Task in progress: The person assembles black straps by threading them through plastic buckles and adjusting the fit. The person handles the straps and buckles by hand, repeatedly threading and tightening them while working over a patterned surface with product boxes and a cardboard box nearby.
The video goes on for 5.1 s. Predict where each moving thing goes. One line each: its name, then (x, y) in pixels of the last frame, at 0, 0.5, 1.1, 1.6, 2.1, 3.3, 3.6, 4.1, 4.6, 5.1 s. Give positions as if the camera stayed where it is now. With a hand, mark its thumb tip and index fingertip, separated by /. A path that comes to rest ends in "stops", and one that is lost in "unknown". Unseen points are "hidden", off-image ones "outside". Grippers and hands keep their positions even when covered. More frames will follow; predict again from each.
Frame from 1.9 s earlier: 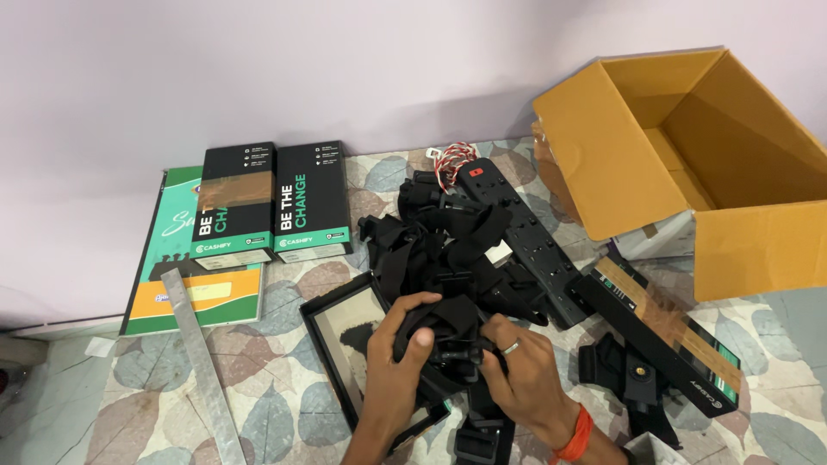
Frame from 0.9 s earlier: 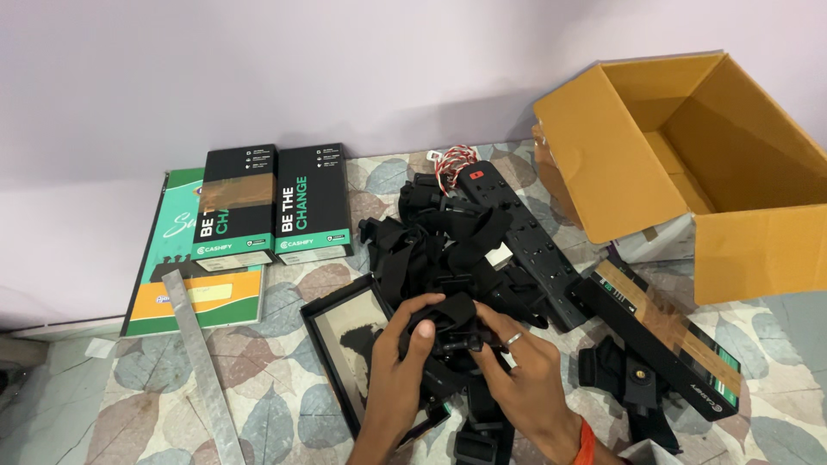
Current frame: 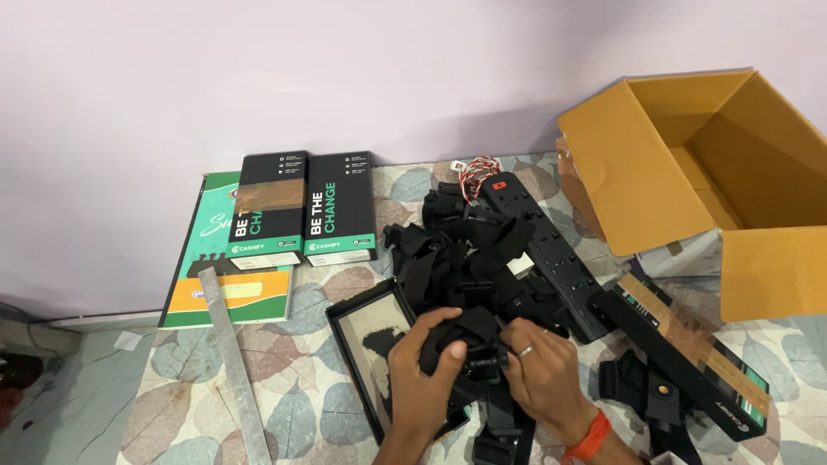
black head strap with camera mount: (465, 344) (467, 351) (477, 352) (480, 352) (476, 348) (473, 343) (471, 340) (469, 339) (469, 341) (476, 345)
left hand: (465, 338)/(458, 317) (467, 345)/(457, 321) (487, 361)/(463, 324) (499, 374)/(465, 325) (483, 351)/(465, 318) (475, 352)/(460, 317) (471, 346)/(448, 323) (466, 340)/(452, 328) (464, 351)/(449, 307) (474, 367)/(473, 332)
right hand: (502, 345)/(505, 340) (505, 350)/(504, 355) (512, 340)/(507, 360) (519, 341)/(505, 357) (514, 344)/(510, 353) (493, 356)/(503, 324) (497, 355)/(502, 319) (493, 349)/(500, 321) (494, 354)/(506, 323) (503, 356)/(511, 328)

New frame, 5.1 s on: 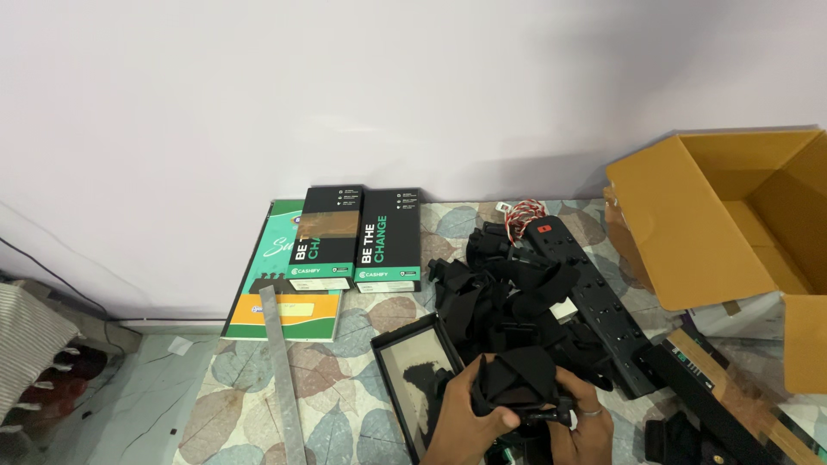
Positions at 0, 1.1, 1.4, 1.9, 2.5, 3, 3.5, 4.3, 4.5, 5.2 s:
black head strap with camera mount: (518, 384) (513, 380) (508, 378) (528, 319) (510, 291) (521, 290) (532, 299) (535, 301) (544, 305) (526, 292)
left hand: (520, 407)/(517, 371) (519, 402)/(512, 359) (514, 395)/(509, 363) (532, 327)/(522, 296) (511, 283)/(503, 268) (529, 289)/(509, 278) (547, 310)/(523, 288) (554, 311)/(532, 286) (572, 332)/(539, 278) (542, 299)/(522, 274)
right hand: (545, 398)/(554, 370) (536, 393)/(543, 361) (535, 392)/(541, 359) (573, 325)/(579, 319) (569, 293)/(555, 285) (571, 282)/(557, 305) (592, 290)/(577, 297) (599, 293)/(581, 296) (598, 279)/(576, 303) (573, 278)/(570, 328)

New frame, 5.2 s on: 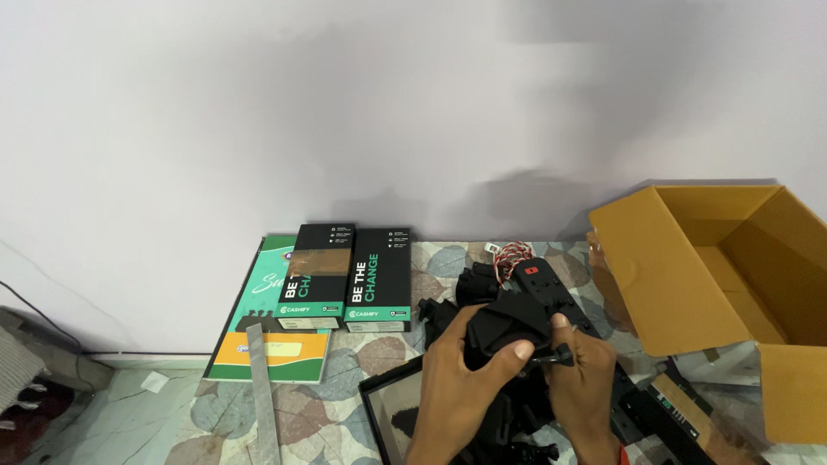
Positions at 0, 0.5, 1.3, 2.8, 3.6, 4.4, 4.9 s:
black head strap with camera mount: (512, 335) (473, 322) (476, 315) (457, 317) (530, 352) (490, 329) (536, 352)
left hand: (527, 345)/(508, 318) (438, 306)/(462, 295) (453, 298)/(466, 299) (430, 302)/(432, 282) (534, 366)/(528, 326) (502, 328)/(485, 310) (538, 349)/(527, 347)
right hand: (557, 320)/(556, 371) (506, 342)/(486, 317) (517, 332)/(519, 338) (495, 373)/(482, 357) (566, 360)/(544, 349) (507, 402)/(487, 393) (568, 347)/(544, 333)

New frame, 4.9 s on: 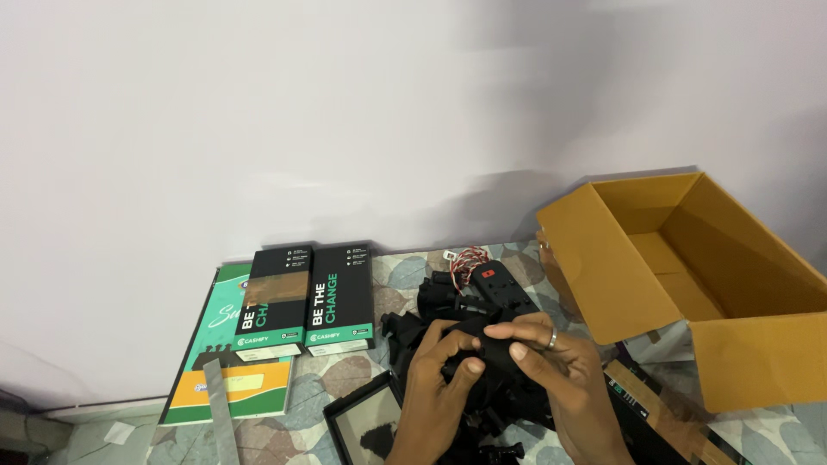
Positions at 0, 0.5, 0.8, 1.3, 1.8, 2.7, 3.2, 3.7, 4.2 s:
black head strap with camera mount: (486, 355) (425, 343) (416, 343) (474, 362) (469, 366) (443, 365) (450, 368) (486, 330) (606, 282)
left hand: (486, 353)/(479, 351) (385, 320)/(412, 340) (381, 325)/(401, 335) (441, 335)/(459, 347) (465, 349)/(471, 340) (385, 324)/(439, 325) (388, 322)/(441, 312) (433, 325)/(446, 305) (575, 298)/(549, 260)
right hand: (514, 347)/(492, 336) (477, 463)/outside outside (498, 368)/(478, 343) (490, 374)/(477, 317) (440, 427)/(452, 314) (448, 405)/(450, 319) (480, 368)/(496, 299) (589, 314)/(603, 267)

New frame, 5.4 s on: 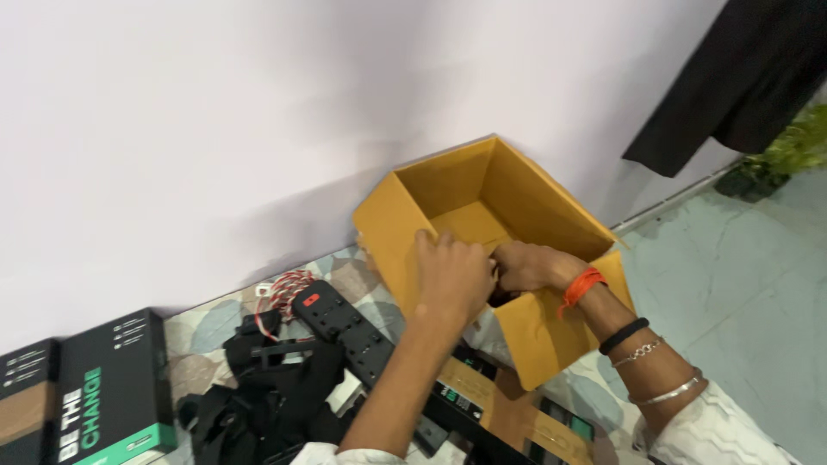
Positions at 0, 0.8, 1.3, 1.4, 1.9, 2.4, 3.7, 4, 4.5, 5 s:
black head strap with camera mount: (500, 284) (485, 322) hidden hidden hidden hidden hidden hidden hidden hidden
black head strap with phone clamp: hidden (240, 424) (252, 425) (257, 422) outside outside outside outside outside (261, 463)
left hand: (491, 262)/(472, 269) (361, 413)/(352, 375) outside outside outside/(216, 441) (192, 453)/(175, 427) (170, 462)/(192, 430) outside/(230, 443) outside/(216, 447) outside/(207, 429)
right hand: (497, 291)/(493, 280) (368, 356)/(368, 325) (303, 449)/(299, 409) (309, 451)/(311, 421) (329, 442)/(345, 441) (317, 438)/(313, 422) outside/(293, 437) (329, 440)/(319, 430) (328, 456)/(329, 414) (318, 464)/(321, 437)

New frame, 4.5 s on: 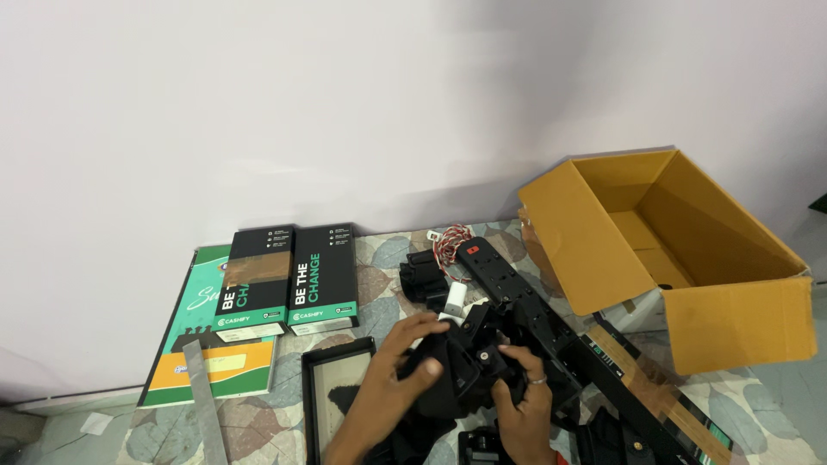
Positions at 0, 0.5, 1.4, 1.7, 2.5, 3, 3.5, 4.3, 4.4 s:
black head strap with phone clamp: (461, 367) (466, 355) (474, 355) (478, 360) (450, 341) (464, 345) (464, 354) (466, 357) (473, 352)
left hand: (441, 358)/(446, 326) (451, 382)/(434, 316) (435, 353)/(437, 319) (456, 360)/(435, 313) (409, 334)/(428, 324) (440, 359)/(439, 326) (441, 352)/(428, 339) (461, 375)/(449, 357) (462, 376)/(449, 363)
right hand: (495, 381)/(502, 348) (486, 385)/(505, 357) (503, 359)/(504, 342) (512, 350)/(487, 348) (485, 370)/(481, 358) (476, 383)/(479, 348) (456, 392)/(490, 337) (489, 377)/(489, 371) (502, 362)/(499, 356)

